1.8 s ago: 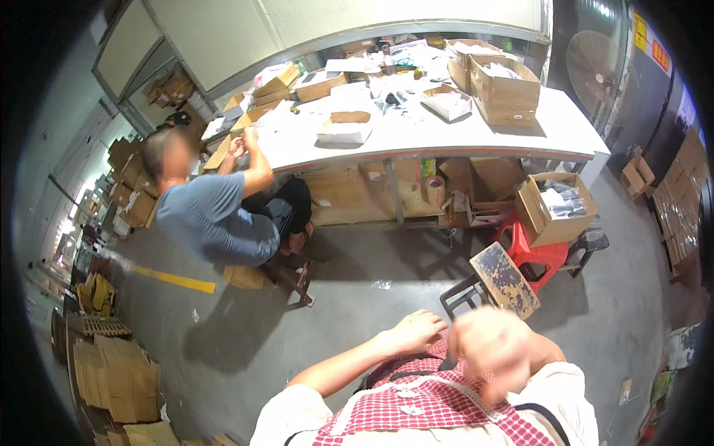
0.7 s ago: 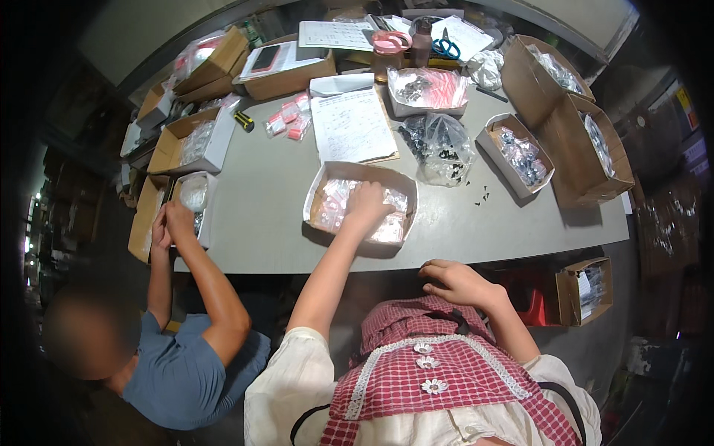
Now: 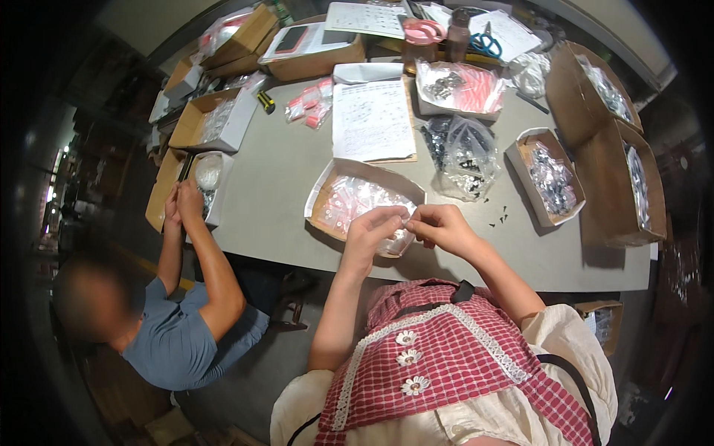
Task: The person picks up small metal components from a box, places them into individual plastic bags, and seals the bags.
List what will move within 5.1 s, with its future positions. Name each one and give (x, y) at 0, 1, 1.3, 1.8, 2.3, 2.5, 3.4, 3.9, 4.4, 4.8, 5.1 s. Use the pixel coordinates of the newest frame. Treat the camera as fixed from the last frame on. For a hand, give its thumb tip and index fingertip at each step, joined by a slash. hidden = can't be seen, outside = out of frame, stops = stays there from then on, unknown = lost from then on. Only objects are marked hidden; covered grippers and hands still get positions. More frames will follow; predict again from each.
small clear zip bag: (402, 226) (419, 225) (420, 227) (422, 213) (426, 213) (420, 216) (432, 218) (437, 246) (441, 244) (448, 244) (441, 242)
left hand: (397, 218)/(404, 215) (432, 235)/(419, 233) (425, 235)/(407, 241) (404, 214)/(407, 208) (420, 225)/(416, 215) (416, 220)/(411, 217) (440, 217)/(434, 220) (452, 249)/(438, 250) (453, 250)/(438, 250) (462, 249)/(453, 246) (461, 244)/(445, 251)
right hand: (406, 225)/(415, 233) (432, 238)/(421, 221) (424, 249)/(425, 229) (435, 219)/(440, 213) (430, 234)/(425, 219) (428, 235)/(416, 225) (492, 218)/(497, 203) (512, 223)/(508, 208) (489, 224)/(486, 217) (463, 244)/(454, 237) (485, 224)/(484, 211)

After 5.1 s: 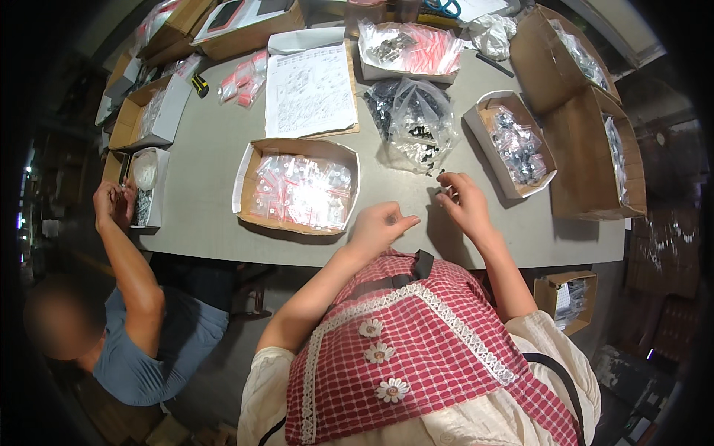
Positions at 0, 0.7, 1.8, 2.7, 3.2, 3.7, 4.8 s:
small clear zip bag: (393, 220) (390, 217) (398, 212) (400, 233) hidden hidden hidden
small clear zip bag: hidden hidden hidden hidden hidden (314, 190) (347, 201)
left hand: (416, 221)/(398, 230) (410, 219)/(395, 227) (412, 215)/(402, 206) (396, 214)/(396, 218) (358, 190)/(355, 187) (326, 189)/(320, 191) (339, 199)/(353, 203)
right hand: (443, 197)/(440, 182) (440, 185)/(434, 178) (414, 218)/(413, 207) (406, 219)/(403, 222) (463, 186)/(460, 188) (417, 201)/(412, 195) (351, 190)/(350, 185)

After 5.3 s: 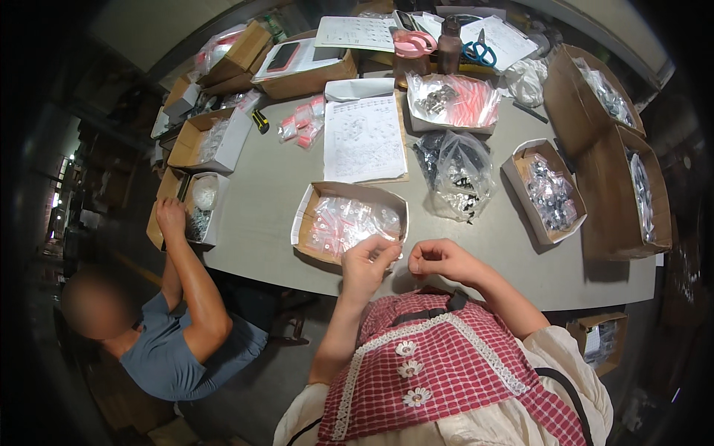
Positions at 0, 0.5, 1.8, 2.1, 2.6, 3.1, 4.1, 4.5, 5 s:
small clear zip bag: (398, 260) (409, 265) (425, 252) (427, 245) (423, 257) (423, 258) (410, 235) (434, 250) (437, 269)
left hand: (398, 249)/(397, 248) (405, 253)/(408, 250) (439, 261)/(425, 260) (443, 249)/(427, 257) (435, 252)/(428, 272) (412, 235)/(429, 243) (419, 243)/(409, 230) (433, 261)/(432, 256) (458, 277)/(432, 274)
right hand: (413, 268)/(414, 269) (424, 277)/(423, 279) (433, 266)/(429, 247) (434, 259)/(431, 244) (427, 263)/(424, 249) (431, 260)/(431, 245) (454, 245)/(454, 228) (435, 267)/(431, 259) (477, 217)/(471, 204)

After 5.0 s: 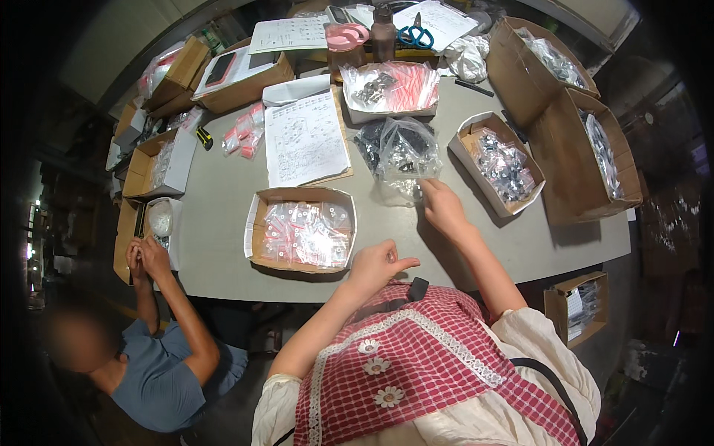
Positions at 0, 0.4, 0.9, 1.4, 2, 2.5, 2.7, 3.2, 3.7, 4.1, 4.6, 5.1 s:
small clear zip bag: (394, 259) (390, 258) (395, 258) (389, 254) (391, 260) (402, 243) (401, 236) (395, 262) (398, 260) hidden hidden hidden
small clear zip bag: hidden hidden hidden hidden hidden hidden hidden hidden hidden (325, 226) (314, 227) (341, 232)
left hand: (417, 264)/(389, 265) (411, 257)/(390, 265) (409, 262)/(403, 251) (413, 256)/(392, 264) (417, 267)/(400, 262) (406, 252)/(405, 250) (392, 241)/(395, 238) (391, 246)/(390, 251) (392, 243)/(391, 249) (339, 230)/(323, 222) (320, 219)/(316, 211) (338, 230)/(331, 218)
right hand: (427, 200)/(419, 188) (428, 204)/(427, 198) (403, 258)/(393, 249) (429, 208)/(433, 202) (406, 260)/(400, 254) (408, 239)/(405, 234) (410, 236)/(407, 224) (400, 249)/(395, 241) (408, 246)/(405, 253) (467, 196)/(462, 196) (359, 229)/(356, 210) (351, 236)/(353, 234)

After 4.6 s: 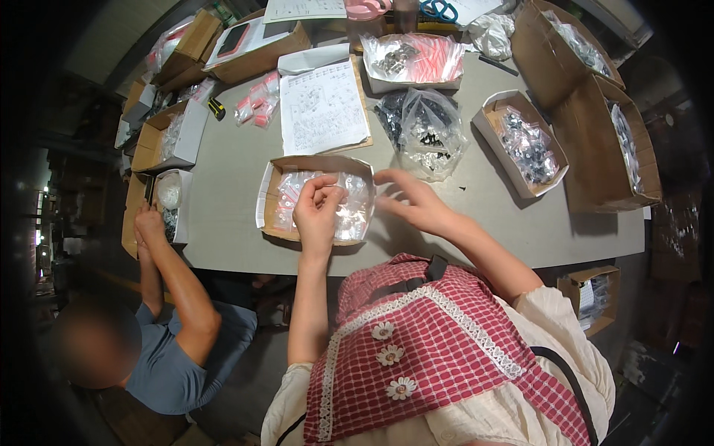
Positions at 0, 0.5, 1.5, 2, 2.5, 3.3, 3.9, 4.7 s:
small clear zip bag: (332, 197) (361, 203) (399, 231) (405, 231) (396, 230) (404, 228) (410, 226) (410, 227)
left hand: (339, 189)/(335, 181) (358, 201)/(351, 188) (405, 227)/(401, 228) (405, 225)/(406, 222) (406, 229)/(395, 233) (416, 230)/(402, 225) (413, 231)/(411, 218) (419, 230)/(410, 219)
right hand: (380, 201)/(377, 181) (372, 208)/(374, 206) (445, 173)/(443, 165) (444, 190)/(439, 186) (446, 162)/(444, 159) (456, 199)/(452, 190) (424, 233)/(417, 218) (440, 214)/(432, 202)

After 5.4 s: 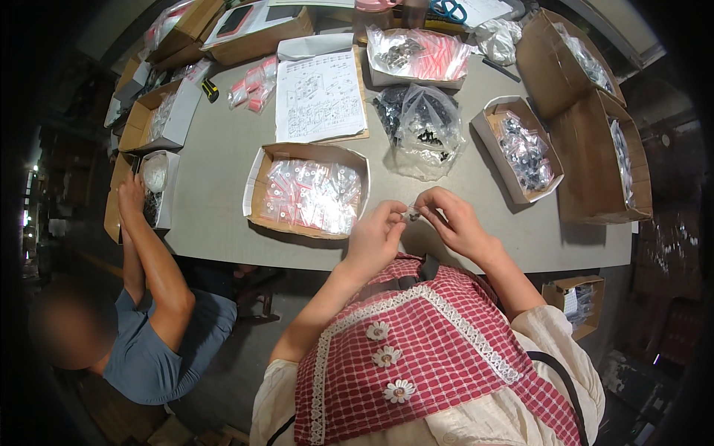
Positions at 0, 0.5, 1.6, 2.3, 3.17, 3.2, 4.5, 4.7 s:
small clear zip bag: (409, 215) (403, 239) hidden hidden hidden hidden hidden hidden
small clear zip bag: hidden hidden (330, 192) (361, 206) (353, 192) (353, 194) (398, 233) (393, 231)
left hand: (404, 225)/(403, 211) (398, 225)/(396, 230) (333, 187)/(334, 193) (362, 209)/(361, 190) (358, 207)/(354, 188) (357, 207)/(354, 189) (396, 223)/(394, 222) (399, 227)/(392, 228)
right hand: (422, 213)/(423, 203) (406, 226)/(407, 228) (431, 198)/(425, 191) (381, 201)/(382, 200) (451, 142)/(444, 129) (447, 140)/(441, 128) (462, 207)/(455, 191) (458, 203)/(455, 192)

